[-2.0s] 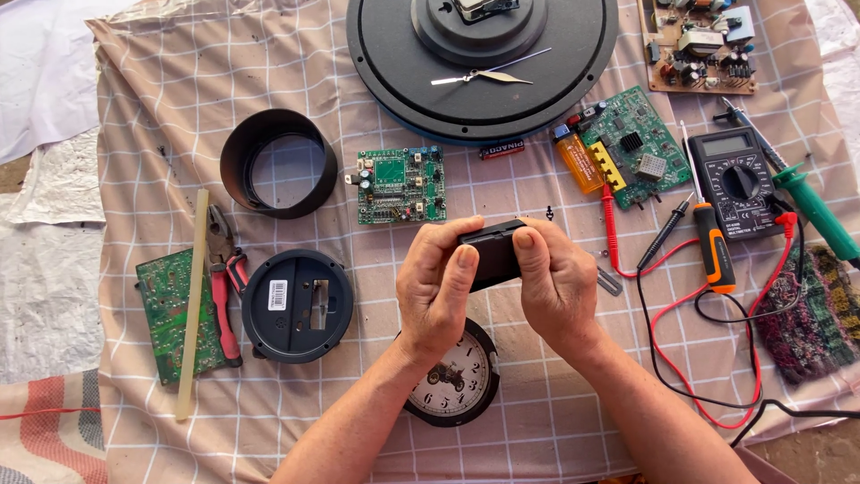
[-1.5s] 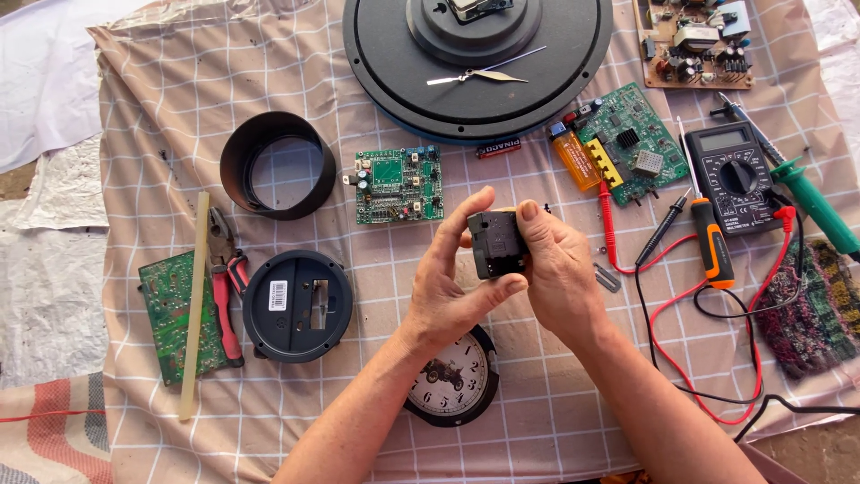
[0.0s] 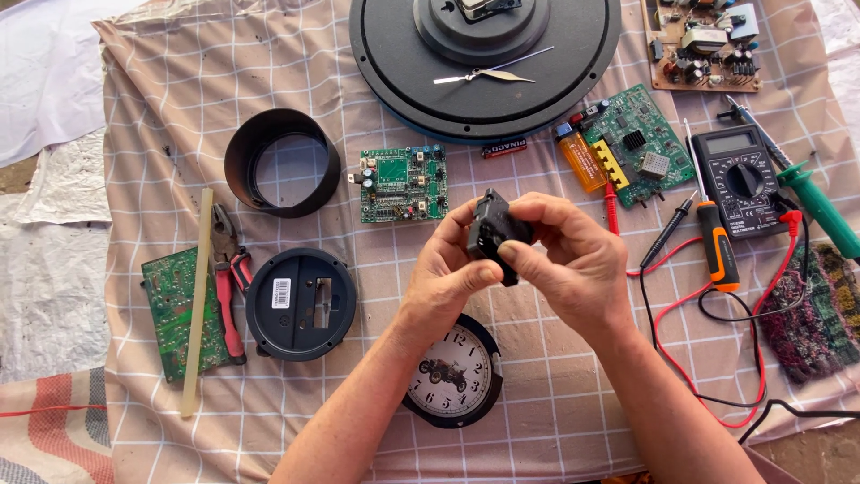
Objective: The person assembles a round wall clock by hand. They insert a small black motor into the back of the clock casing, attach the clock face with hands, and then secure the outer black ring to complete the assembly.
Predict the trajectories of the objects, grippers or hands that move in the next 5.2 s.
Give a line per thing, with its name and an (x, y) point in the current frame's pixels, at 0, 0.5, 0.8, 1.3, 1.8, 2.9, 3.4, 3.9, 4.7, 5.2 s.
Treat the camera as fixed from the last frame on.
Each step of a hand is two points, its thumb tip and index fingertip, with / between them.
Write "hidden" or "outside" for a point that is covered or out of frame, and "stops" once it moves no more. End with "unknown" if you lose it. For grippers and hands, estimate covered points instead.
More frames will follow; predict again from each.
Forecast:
small black clock motor: (492, 234) (446, 225) (443, 224) (446, 226) (454, 228) (489, 231) (502, 236) (503, 236) (497, 222) (489, 236)
black plastic motor cover: (508, 231) (535, 206) (519, 206) (534, 215) (534, 247) (515, 220) (515, 231) (517, 234) hidden hidden
left hand: (495, 267)/(485, 201) (402, 212)/(460, 188) (394, 203)/(462, 188) (399, 204)/(466, 191) (410, 206)/(472, 195) (485, 250)/(476, 188) (511, 274)/(493, 196) (515, 280)/(496, 197) (483, 236)/(471, 203) (477, 244)/(474, 213)
right hand: (504, 248)/(520, 210) (509, 209)/(533, 188) (547, 205)/(532, 182) (551, 219)/(520, 205) (534, 263)/(519, 217) (506, 251)/(520, 208) (513, 263)/(526, 214) (507, 267)/(517, 209) (513, 236)/(526, 187) (510, 244)/(511, 220)

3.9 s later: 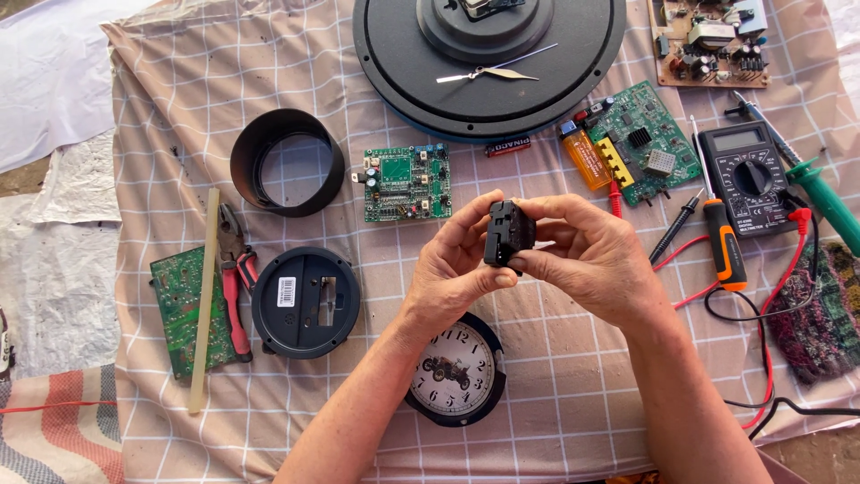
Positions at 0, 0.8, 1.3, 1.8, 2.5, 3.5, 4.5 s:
small black clock motor: (505, 234) (499, 220) (491, 233) (487, 238) (504, 235) (499, 235) (488, 228)
left hand: (517, 278)/(498, 195) (486, 233)/(473, 201) (479, 242)/(476, 210) (480, 244)/(478, 219) (477, 228)/(481, 196) (516, 276)/(481, 194) (485, 242)/(477, 210)
right hand: (509, 265)/(519, 207) (515, 233)/(528, 184) (512, 241)/(513, 218) (496, 249)/(497, 223) (526, 203)/(512, 206) (503, 263)/(513, 203) (508, 245)/(514, 211)

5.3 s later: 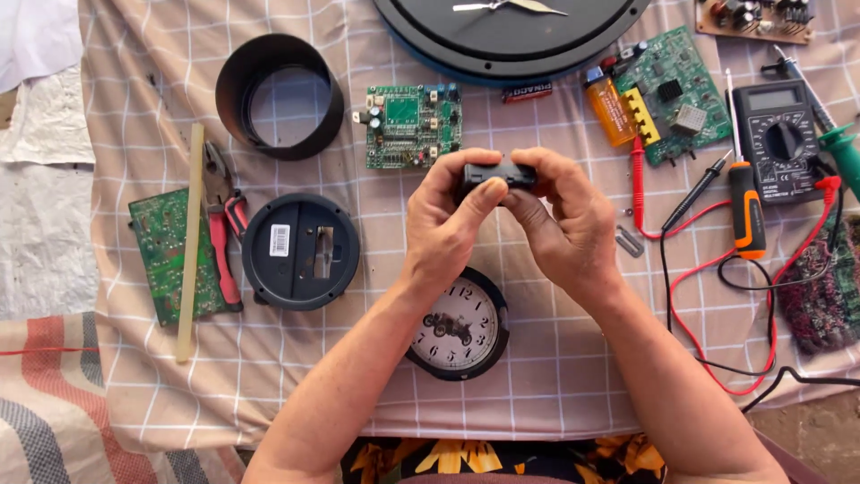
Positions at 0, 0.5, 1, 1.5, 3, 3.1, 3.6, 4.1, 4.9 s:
small black clock motor: (499, 177) (524, 149) (542, 167) (538, 169) (599, 213) (584, 234) (529, 237) (523, 231) (519, 234)
round clock face with black rim and back: (453, 323) (453, 323) (453, 323) (453, 323) (475, 213) (472, 213) (482, 221) (488, 223) (498, 237)
left hand: (502, 183)/(493, 156) (485, 177)/(476, 144) (459, 153)/(467, 141) (487, 266)/(472, 226) (399, 176)/(511, 169) (396, 177)/(507, 170) (408, 199)/(487, 189) (423, 194)/(496, 186) (442, 186)/(494, 211)
right hand: (505, 194)/(519, 152) (538, 148)/(551, 123) (589, 141)/(574, 139) (590, 137)/(572, 137) (634, 202)/(624, 187) (612, 221)/(603, 201) (555, 248)/(564, 213) (513, 273)/(549, 212) (521, 277)/(539, 222)

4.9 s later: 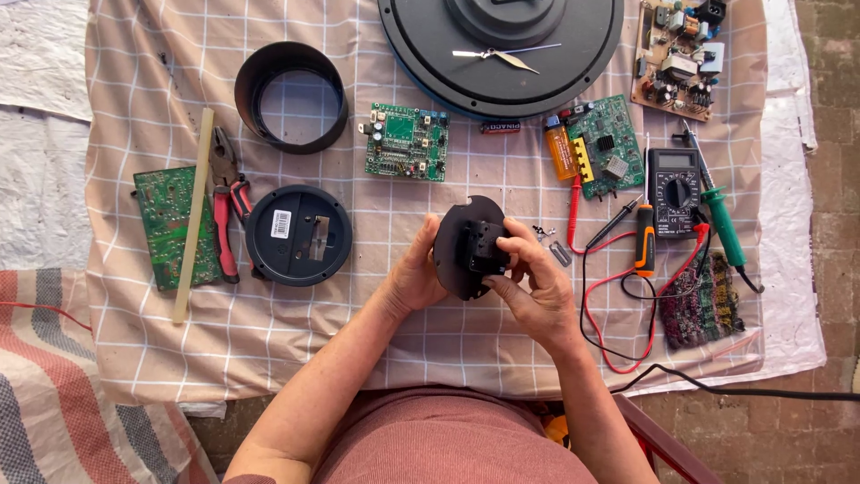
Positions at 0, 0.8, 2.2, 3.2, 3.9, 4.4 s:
left hand: (432, 204)/(470, 230) (438, 205)/(496, 236) (435, 214)/(481, 235) (445, 214)/(493, 230) (437, 214)/(483, 218) (440, 209)/(493, 223)
right hand: (483, 279)/(501, 240) (468, 285)/(494, 242) (512, 268)/(496, 241) (488, 273)/(501, 239) (478, 274)/(492, 239) (479, 271)/(493, 239)

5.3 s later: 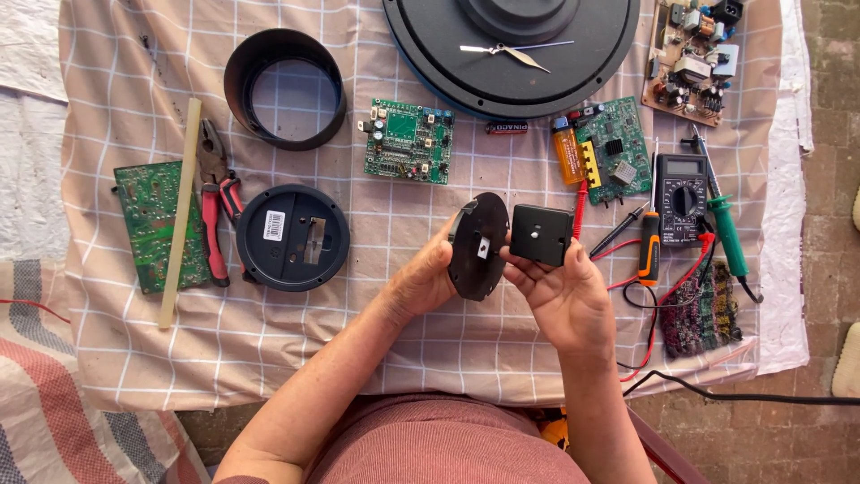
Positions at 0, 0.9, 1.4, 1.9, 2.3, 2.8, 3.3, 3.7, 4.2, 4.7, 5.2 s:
small black clock motor: (540, 235) (491, 251) (491, 252) (490, 255) (492, 254) (489, 249) (494, 253) (510, 249) (489, 252) (490, 250) (497, 257)
left hand: (450, 243)/(484, 204) (448, 241)/(481, 205) (453, 251)/(488, 209) (455, 259)/(485, 207) (455, 259)/(490, 213) (450, 245)/(482, 206) (457, 257)/(488, 210) (454, 239)/(487, 201) (456, 252)/(489, 211) (456, 251)/(488, 208) (459, 260)/(493, 208)
right hand: (579, 249)/(551, 234) (488, 282)/(508, 255) (486, 282)/(506, 234) (482, 281)/(507, 238) (491, 280)/(504, 236) (483, 279)/(509, 235) (489, 273)/(511, 233) (488, 286)/(524, 227) (487, 281)/(504, 232) (483, 283)/(501, 235) (486, 284)/(519, 242)

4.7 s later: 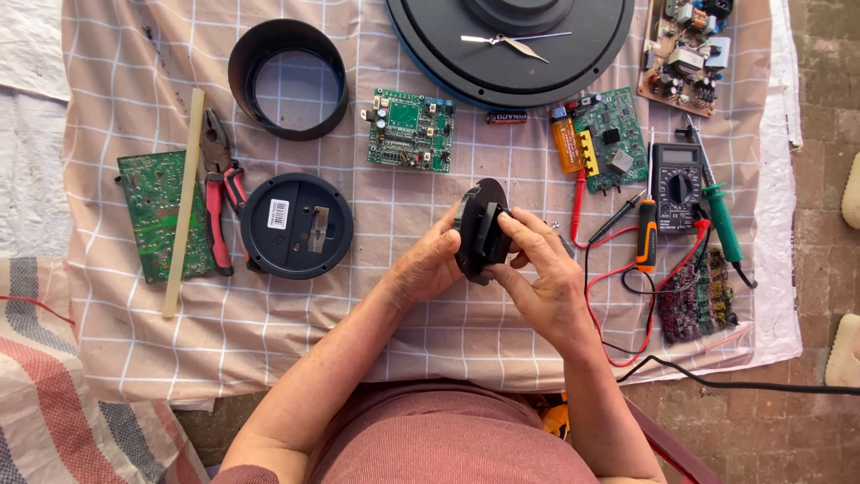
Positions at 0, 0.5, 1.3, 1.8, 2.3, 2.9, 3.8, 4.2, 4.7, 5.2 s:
round clock face with black rim and back: (480, 231) (486, 237) (480, 234) (480, 236) (540, 230) (511, 262) (497, 258) (510, 201) (506, 208) (494, 194)
left hand: (459, 234)/(489, 194) (462, 242)/(494, 193) (457, 248)/(483, 191) (464, 255)/(479, 191) (482, 248)/(491, 199) (483, 257)/(482, 238) (437, 223)/(469, 237) (453, 161)/(493, 192) (466, 190)/(480, 185) (458, 181)/(473, 167)
right hand: (485, 266)/(503, 218) (489, 267)/(520, 225) (493, 265)/(510, 230) (470, 271)/(507, 231) (549, 254)/(561, 229) (523, 281)/(533, 262) (532, 247)/(523, 240) (545, 192)/(540, 182) (544, 195)/(537, 184) (530, 178)/(526, 165)

